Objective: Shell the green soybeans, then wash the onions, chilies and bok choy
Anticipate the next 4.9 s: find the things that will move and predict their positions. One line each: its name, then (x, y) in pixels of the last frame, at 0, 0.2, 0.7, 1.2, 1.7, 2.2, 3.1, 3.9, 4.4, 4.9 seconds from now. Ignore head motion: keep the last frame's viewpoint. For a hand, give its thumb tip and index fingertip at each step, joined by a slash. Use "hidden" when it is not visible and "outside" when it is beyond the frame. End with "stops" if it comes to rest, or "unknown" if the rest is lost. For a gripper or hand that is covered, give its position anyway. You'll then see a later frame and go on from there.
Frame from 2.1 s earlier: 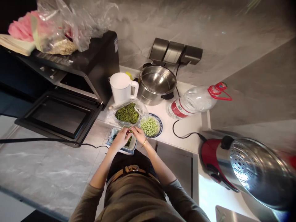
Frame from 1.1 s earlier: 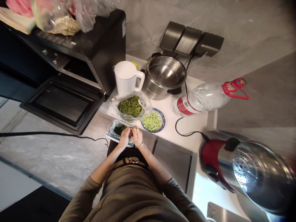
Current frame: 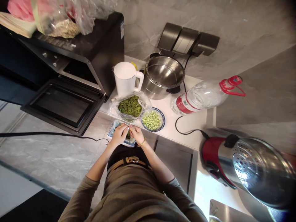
green soybean pod: hidden hidden hidden hidden hidden (130, 112) (133, 127) (131, 132) (128, 127) (128, 128)
left hand: (128, 128)/(128, 132) (127, 124)/(126, 130) (126, 127)/(126, 127) (126, 128)/(128, 126) (139, 111)/(138, 110) (131, 113)/(132, 114) (131, 127)/(131, 134) (133, 136)/(131, 139) (125, 127)/(127, 129) (127, 129)/(128, 127)
right hand: (130, 125)/(132, 132) (129, 126)/(130, 131) (131, 130)/(129, 129) (155, 120)/(152, 117) (151, 124)/(150, 122) (139, 121)/(139, 125) (136, 125)/(133, 130) (127, 128)/(131, 133) (130, 124)/(129, 129) (130, 124)/(130, 130)

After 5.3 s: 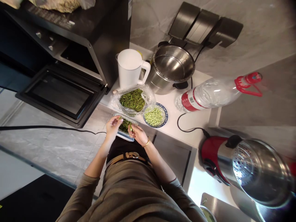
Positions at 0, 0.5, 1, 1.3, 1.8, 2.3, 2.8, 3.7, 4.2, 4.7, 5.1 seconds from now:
left hand: (123, 120)/(122, 118) (130, 127)/(132, 124) (130, 128)/(130, 131) (129, 125)/(132, 130) (133, 125)/(131, 130) (128, 123)/(125, 130) (129, 121)/(126, 128) (130, 128)/(130, 128) (131, 133)/(128, 136) (130, 131)/(129, 133) (128, 130)/(127, 135)

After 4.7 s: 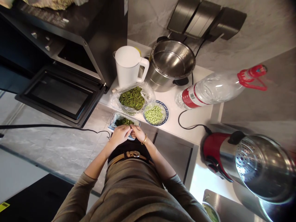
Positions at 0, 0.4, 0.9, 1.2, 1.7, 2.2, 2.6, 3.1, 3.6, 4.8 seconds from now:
green soybean pod: (130, 127) (128, 127) (122, 127) hidden hidden hidden hidden hidden hidden hidden
green soybean pod: hidden hidden hidden hidden hidden hidden hidden (136, 120) (135, 121) (129, 119)
left hand: (130, 129)/(129, 132) (128, 129)/(127, 134) (123, 126)/(121, 128) (126, 113)/(128, 113) (139, 103)/(139, 102) (139, 102)/(140, 101) (138, 99)/(138, 99) (136, 122)/(137, 121) (134, 123)/(134, 128) (127, 122)/(127, 125)
right hand: (129, 124)/(133, 130) (128, 124)/(132, 132) (150, 117)/(146, 114) (155, 115)/(158, 109) (152, 119)/(154, 115) (150, 119)/(150, 116) (148, 119)/(148, 117) (139, 115)/(140, 122) (137, 118)/(137, 125) (129, 121)/(130, 124)

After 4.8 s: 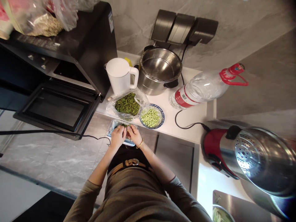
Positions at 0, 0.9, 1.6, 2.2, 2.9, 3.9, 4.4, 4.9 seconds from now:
left hand: (125, 128)/(125, 132) (128, 131)/(128, 135) (125, 127)/(125, 132) (124, 130)/(125, 128) (118, 110)/(119, 108) (133, 132)/(131, 133) (129, 126)/(128, 135) (130, 130)/(130, 135)

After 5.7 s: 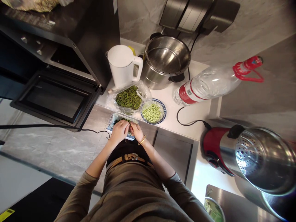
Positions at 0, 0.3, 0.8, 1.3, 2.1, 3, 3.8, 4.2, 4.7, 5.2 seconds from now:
green soybean pod: hidden hidden hidden hidden hidden hidden (132, 117) (133, 121) (132, 123) (132, 125)
left hand: (128, 125)/(129, 128) (127, 122)/(129, 125) (123, 119)/(125, 121) (124, 114)/(127, 112) (126, 99)/(127, 97) (128, 97)/(129, 95) (131, 119)/(132, 117) (133, 122)/(132, 125) (131, 119)/(130, 128) (132, 126)/(129, 131)
right hand: (130, 120)/(132, 129) (128, 123)/(129, 128) (130, 126)/(128, 123) (154, 112)/(153, 109) (141, 113)/(138, 111) (137, 115)/(134, 115) (134, 114)/(136, 121) (133, 117)/(136, 125) (130, 123)/(132, 127) (129, 121)/(132, 127)

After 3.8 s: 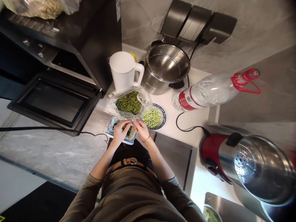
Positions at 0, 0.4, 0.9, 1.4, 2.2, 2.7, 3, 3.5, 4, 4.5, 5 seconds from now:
green soybean pod: (132, 122) (132, 126) (131, 129) (131, 131) (128, 127) (127, 129) (126, 129) (126, 129) (126, 129) (127, 128) (122, 127)
left hand: (131, 124)/(132, 122) (132, 128)/(132, 130) (130, 124)/(129, 133) (132, 132)/(128, 137) (127, 126)/(125, 133) (126, 131)/(125, 136) (125, 131)/(123, 136) (124, 129)/(121, 135) (126, 129)/(125, 135) (126, 127)/(127, 130) (122, 129)/(124, 126)
right hand: (134, 120)/(135, 127) (132, 122)/(136, 131) (130, 129)/(132, 132) (129, 126)/(131, 132) (129, 127)/(128, 129) (127, 128)/(128, 131) (126, 132)/(125, 132) (128, 127)/(127, 131) (128, 127)/(128, 136) (127, 128)/(129, 131) (135, 130)/(134, 129)

